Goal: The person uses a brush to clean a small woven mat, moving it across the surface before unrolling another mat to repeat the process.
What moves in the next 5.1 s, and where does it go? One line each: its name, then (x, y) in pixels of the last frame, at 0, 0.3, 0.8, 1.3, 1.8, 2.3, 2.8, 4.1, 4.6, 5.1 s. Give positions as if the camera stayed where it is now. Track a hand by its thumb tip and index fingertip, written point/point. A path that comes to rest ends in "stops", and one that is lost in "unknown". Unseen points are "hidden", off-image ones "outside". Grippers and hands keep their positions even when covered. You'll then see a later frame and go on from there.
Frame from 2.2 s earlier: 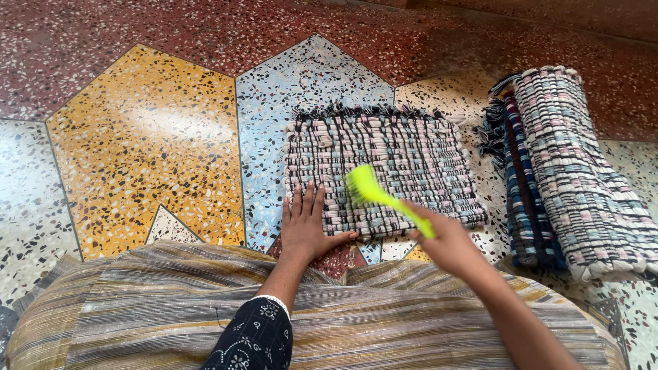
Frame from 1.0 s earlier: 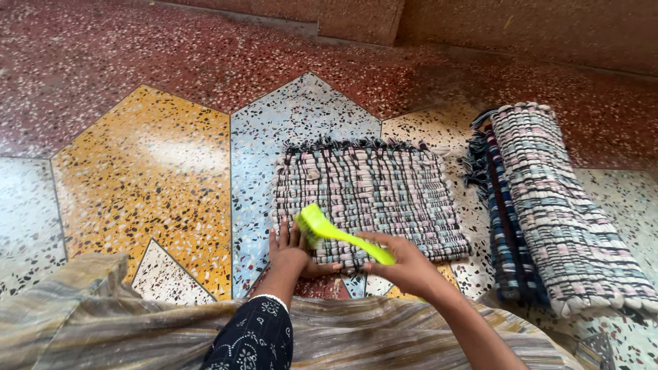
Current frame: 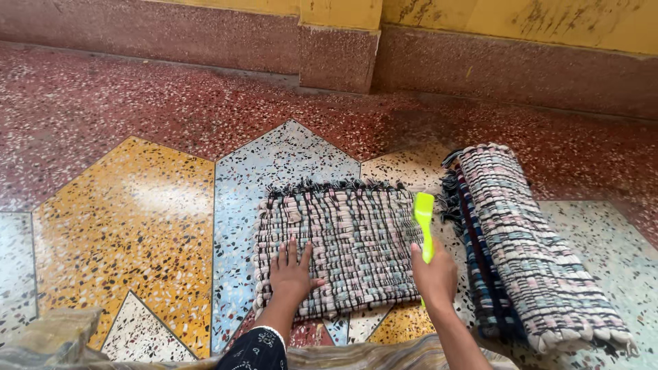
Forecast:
neon green brush: (426, 230) (358, 265) (403, 232) (355, 238) (343, 244) (338, 242) (347, 246) (400, 224) (361, 224) (390, 222)
left hand: (326, 281)/(309, 240) (322, 287)/(306, 247) (325, 284)/(310, 245) (325, 282)/(312, 243) (320, 284)/(309, 243) (318, 277)/(299, 238) (320, 285)/(299, 245) (354, 312)/(326, 249) (348, 308)/(320, 245) (346, 308)/(320, 247)
right hand: (414, 247)/(426, 239) (373, 290)/(377, 265) (394, 259)/(408, 235) (356, 265)/(363, 234) (349, 267)/(353, 239) (348, 265)/(352, 238) (352, 263)/(358, 232) (401, 238)/(403, 229) (372, 250)/(372, 233) (395, 237)/(396, 223)

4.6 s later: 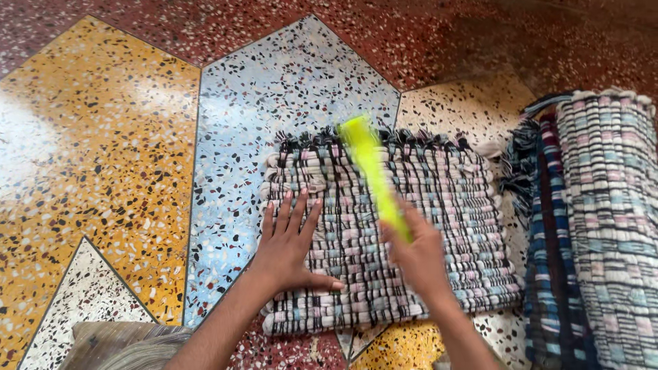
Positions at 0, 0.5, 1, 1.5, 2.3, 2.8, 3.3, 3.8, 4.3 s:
neon green brush: (376, 183) (420, 186) (449, 190) (457, 196) (386, 198) (418, 191) (424, 185) (409, 188) (351, 200)
left hand: (337, 292)/(314, 201) (334, 292)/(314, 202) (340, 277)/(310, 195) (339, 273)/(310, 193) (341, 270)/(310, 193) (341, 271)/(310, 194) (343, 270)/(313, 193) (343, 271)/(318, 195) (360, 229)/(362, 231)
right hand: (386, 224)/(390, 197) (424, 211)/(428, 189) (451, 207)/(458, 188) (456, 202)/(459, 185) (398, 222)/(395, 199) (418, 218)/(423, 197) (418, 210)/(426, 187) (398, 214)/(403, 192) (362, 229)/(357, 203)

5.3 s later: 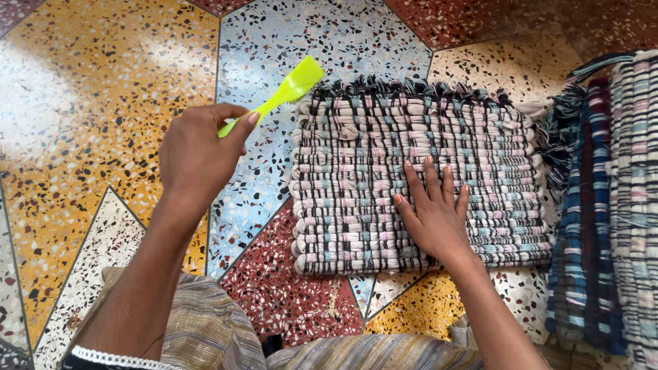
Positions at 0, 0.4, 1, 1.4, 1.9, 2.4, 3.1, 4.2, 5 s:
neon green brush: (271, 104) (353, 134) (273, 116) (228, 109) (260, 145) (278, 174) (253, 169) (315, 140) (360, 176)
small folded woven mat: (418, 179) (418, 179) (418, 179) (418, 179) (418, 179) (418, 179) (418, 179) (412, 179) (374, 180)
left hand: (259, 122)/(254, 121) (330, 160)/(332, 142) (256, 136)/(250, 127) (210, 129)/(198, 114) (225, 154)/(223, 149) (243, 177)/(244, 176) (217, 172)/(211, 171) (281, 147)/(277, 138) (328, 180)/(330, 176)
right hand: (398, 198)/(409, 165) (397, 199)/(408, 165) (399, 199)/(410, 165) (399, 200)/(410, 166) (399, 199)/(410, 165) (399, 199)/(409, 164) (400, 200)/(411, 165) (409, 192)/(440, 165) (426, 198)/(442, 164)

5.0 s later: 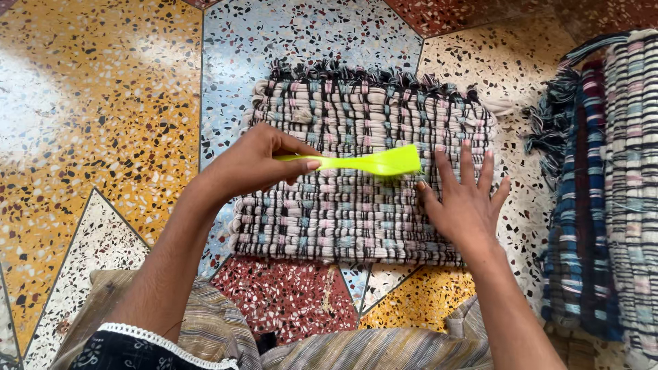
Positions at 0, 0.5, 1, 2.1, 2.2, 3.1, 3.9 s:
neon green brush: (350, 162) (335, 186) (333, 136) (336, 111) (367, 146) (308, 165) (321, 152)
left hand: (316, 167)/(320, 164) (286, 175)/(292, 172) (304, 146)/(304, 140) (323, 144)/(318, 132) (340, 162)/(341, 153) (265, 160)/(270, 155) (279, 155)/(281, 151)

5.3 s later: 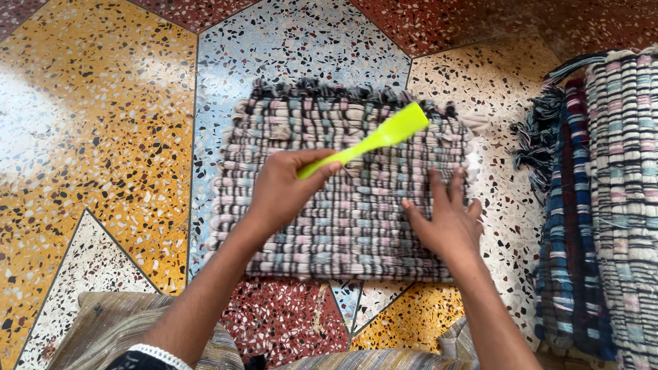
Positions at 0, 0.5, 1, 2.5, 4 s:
neon green brush: (360, 148) (312, 120) (298, 110) (338, 138) (305, 208)
small folded woven mat: (345, 185) (326, 185) (324, 182) (321, 186) (319, 188)
left hand: (336, 170)/(334, 158) (304, 146)/(299, 137) (283, 129)/(275, 122) (315, 165)/(316, 148) (262, 208)/(276, 193)
right hand: (403, 204)/(434, 170) (391, 206)/(429, 168) (390, 205)/(427, 167) (386, 207)/(421, 168) (387, 226)/(420, 168)

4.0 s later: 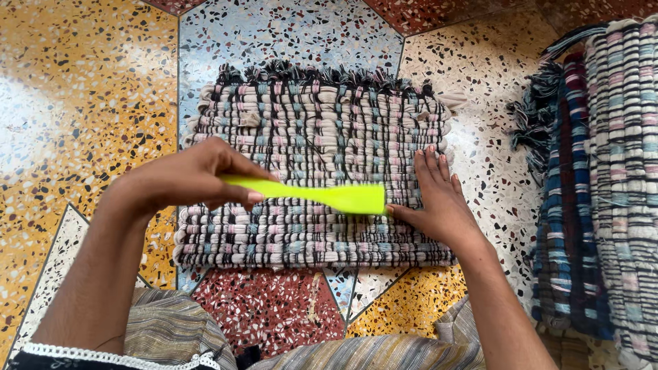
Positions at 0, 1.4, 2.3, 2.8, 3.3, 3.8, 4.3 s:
neon green brush: (303, 192) (323, 128) (251, 117) (224, 124) (210, 97) (396, 146) (377, 154)
left hand: (259, 192)/(273, 178) (294, 154)/(295, 135) (225, 142)/(228, 121) (192, 151)/(203, 134) (183, 128)/(191, 111) (386, 182)/(361, 119) (327, 178)/(302, 129)
right hand: (388, 210)/(420, 150) (391, 223)/(442, 149) (367, 216)/(396, 154) (363, 219)/(387, 161) (364, 220)/(388, 161) (402, 161)/(381, 159) (397, 179)/(386, 169)

